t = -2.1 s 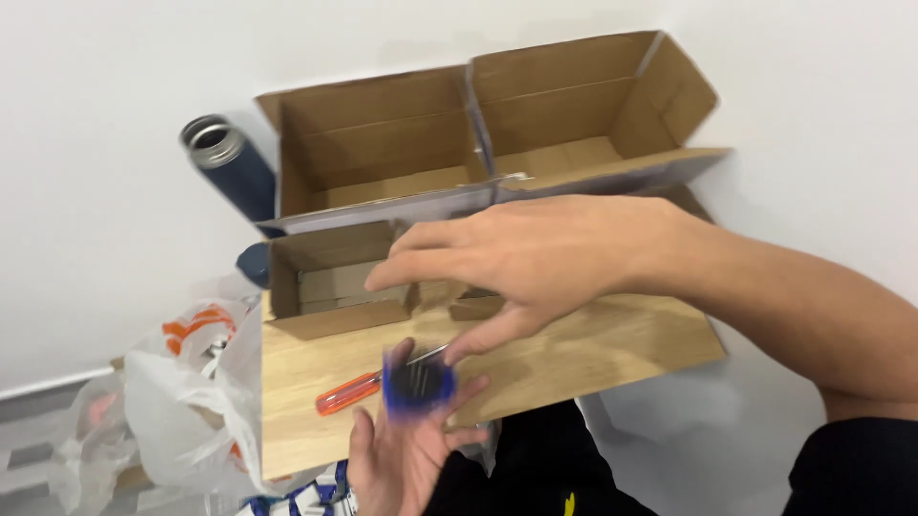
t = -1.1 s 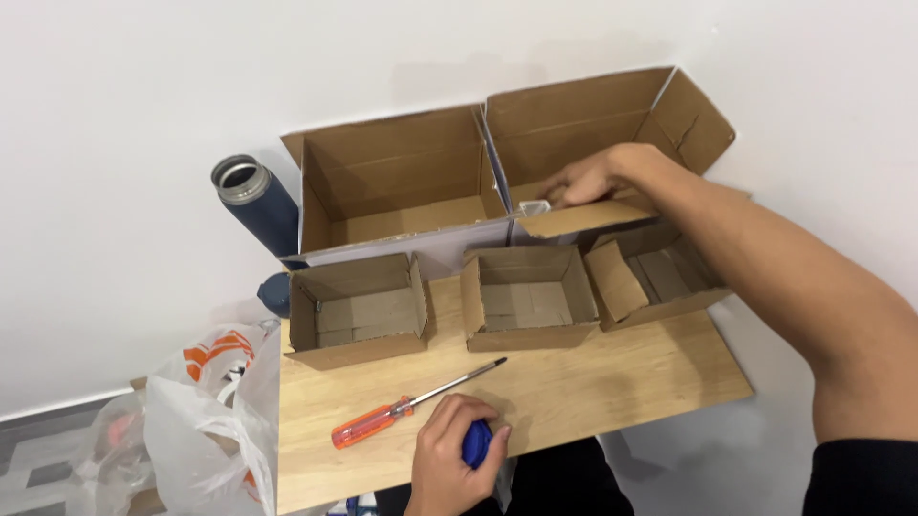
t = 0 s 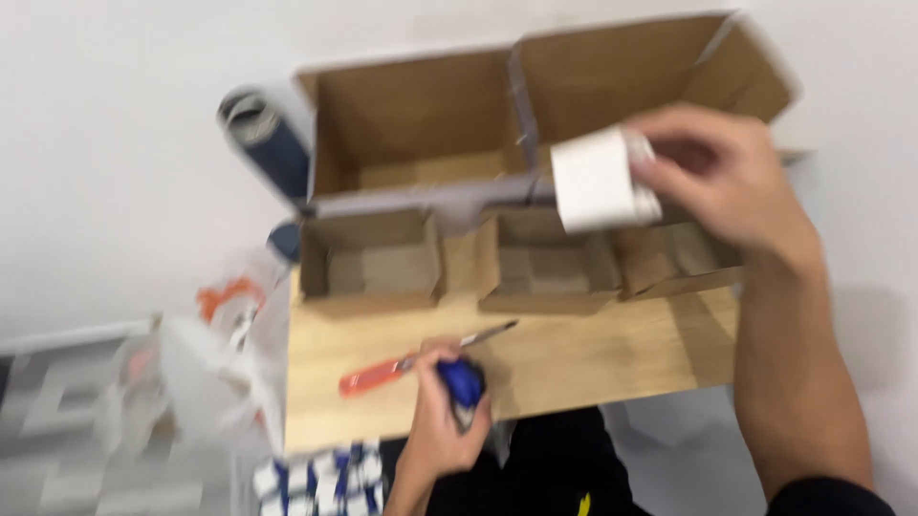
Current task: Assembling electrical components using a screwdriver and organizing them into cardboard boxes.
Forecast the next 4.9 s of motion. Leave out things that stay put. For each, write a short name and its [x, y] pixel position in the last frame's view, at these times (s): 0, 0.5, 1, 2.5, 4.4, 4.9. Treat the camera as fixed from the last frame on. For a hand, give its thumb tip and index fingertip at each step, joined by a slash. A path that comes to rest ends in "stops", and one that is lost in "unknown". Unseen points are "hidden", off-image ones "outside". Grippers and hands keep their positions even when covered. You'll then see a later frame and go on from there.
blue socket cover: [460, 383] [435, 385] [456, 376] [515, 369] hidden hidden
white socket housing: [604, 181] [521, 397] [514, 374] [516, 377] hidden hidden
left hand: [483, 395]/[459, 357] [467, 406]/[423, 366] [455, 410]/[450, 363] [528, 394]/[515, 344] unknown
right hand: [635, 162]/[628, 134] [533, 384]/[516, 364] [527, 362]/[515, 342] [548, 344]/[528, 337] unknown

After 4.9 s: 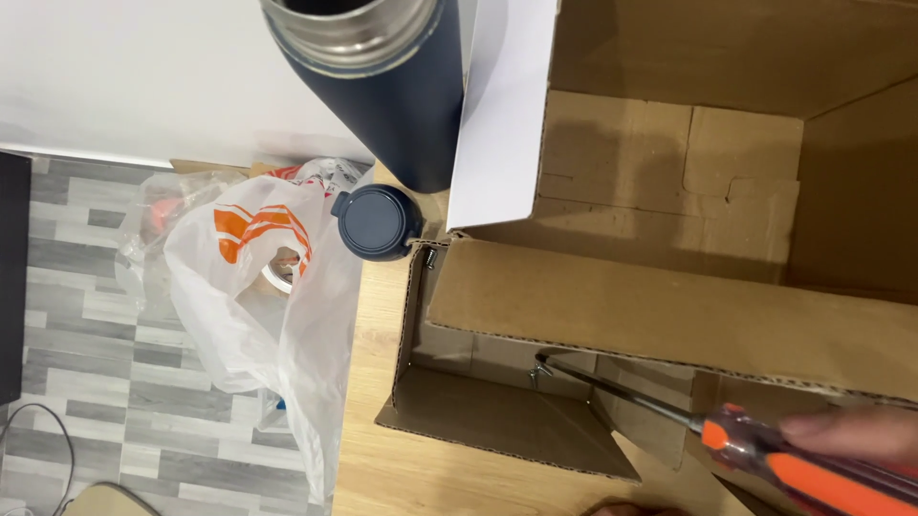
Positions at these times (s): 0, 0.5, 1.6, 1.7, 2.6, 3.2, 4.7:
orange-handled screwdriver: hidden [796, 387] outside outside outside outside outside
small metal screw: [542, 363] [555, 317] [565, 434] [565, 439] [583, 463] [712, 503] outside

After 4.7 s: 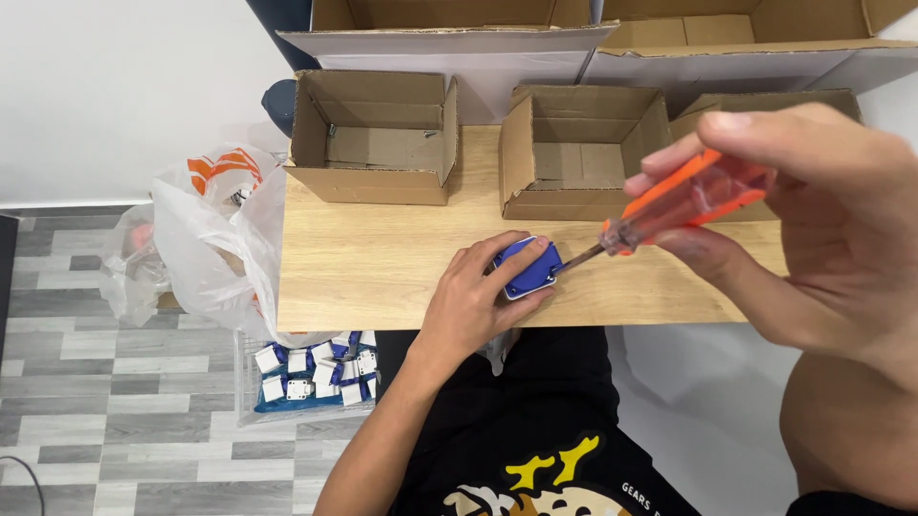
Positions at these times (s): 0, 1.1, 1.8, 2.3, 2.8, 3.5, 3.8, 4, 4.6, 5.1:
orange-handled screwdriver: [620, 238] [623, 239] [620, 242] [622, 254] [622, 257] [616, 252] [613, 254] [610, 253] [602, 250] [608, 257]
right hand: [667, 233]/[711, 121] [682, 233]/[710, 108] [679, 232]/[700, 104] [611, 250]/[681, 179] [630, 265]/[681, 198] [618, 260]/[675, 169] [664, 246]/[683, 144] [629, 240]/[661, 182] [602, 258]/[657, 178] [644, 261]/[685, 167]

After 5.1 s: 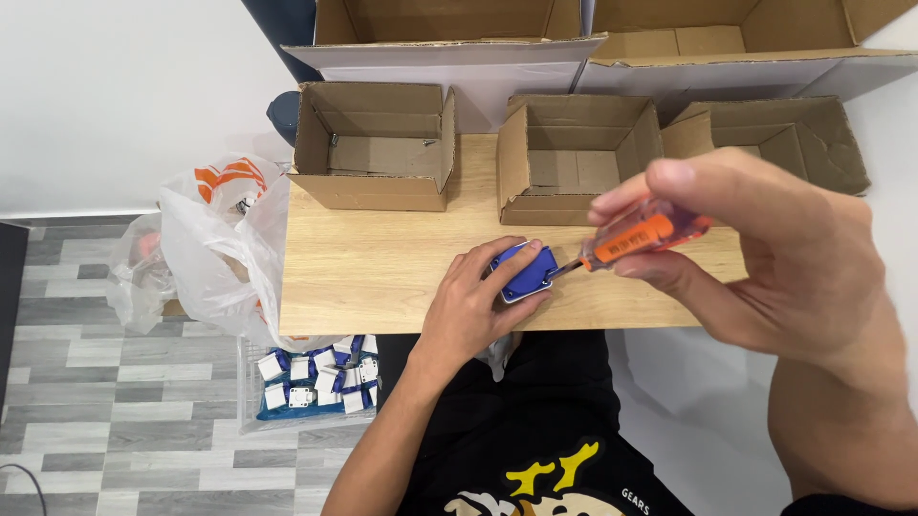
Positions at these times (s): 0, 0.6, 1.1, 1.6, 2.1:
right hand: [630, 261]/[662, 169] [619, 241]/[641, 172] [648, 250]/[633, 172] [606, 276]/[638, 161] [589, 290]/[625, 191]

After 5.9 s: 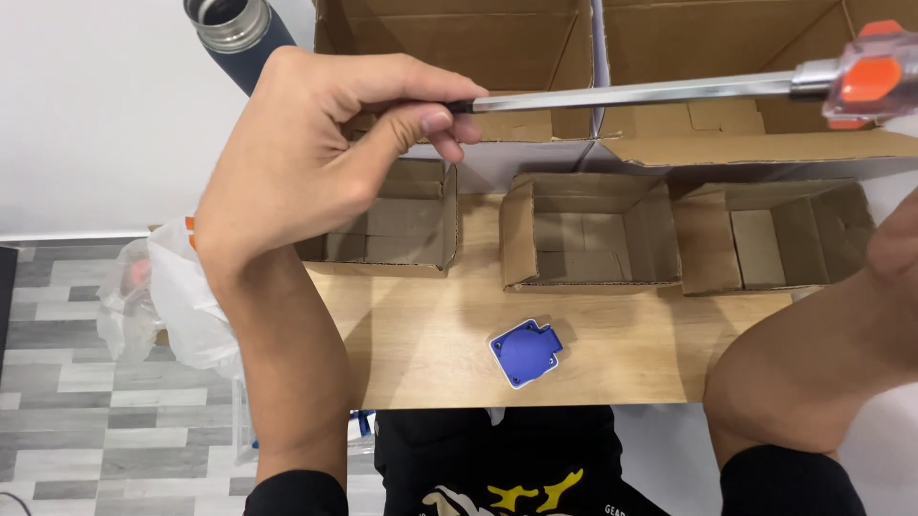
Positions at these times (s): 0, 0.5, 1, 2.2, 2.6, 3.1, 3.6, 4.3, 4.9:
orange-handled screwdriver: hidden hidden [758, 290] [591, 321] [589, 312] [589, 328] [592, 325] [573, 314] [582, 333]
small metal screw: hidden [430, 130] [547, 339] hidden hidden hidden [568, 316] hidden hidden
left hand: [435, 108]/[475, 103] [420, 133]/[460, 122] [527, 336]/[546, 297] [548, 410]/[525, 309] [559, 378]/[537, 322] [554, 374]/[536, 321] [556, 376]/[533, 321] [551, 378]/[536, 321] [557, 373]/[544, 319]

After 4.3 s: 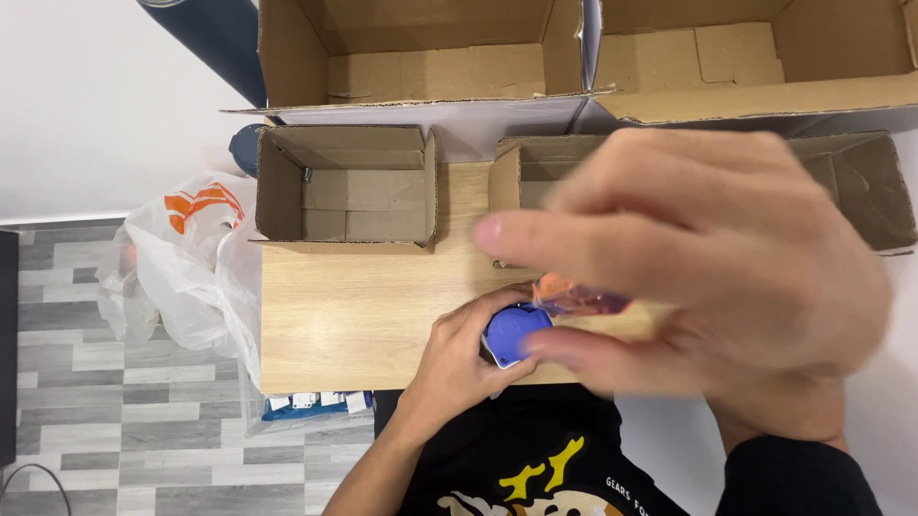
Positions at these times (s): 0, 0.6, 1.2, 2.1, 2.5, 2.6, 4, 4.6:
white socket housing: [512, 343] [514, 340] [515, 341] [515, 341] [516, 340] [515, 340] [488, 340] [515, 340]
orange-handled screwdriver: [551, 294] [562, 315] [578, 311] [603, 304] [557, 304] [555, 303] [548, 295] [590, 317]
right hand: [519, 312]/[496, 240] [556, 371]/[495, 265] [583, 363]/[526, 303] [613, 284]/[536, 291] [549, 347]/[512, 267] [565, 324]/[504, 261] [520, 336]/[517, 253] [569, 344]/[528, 277]

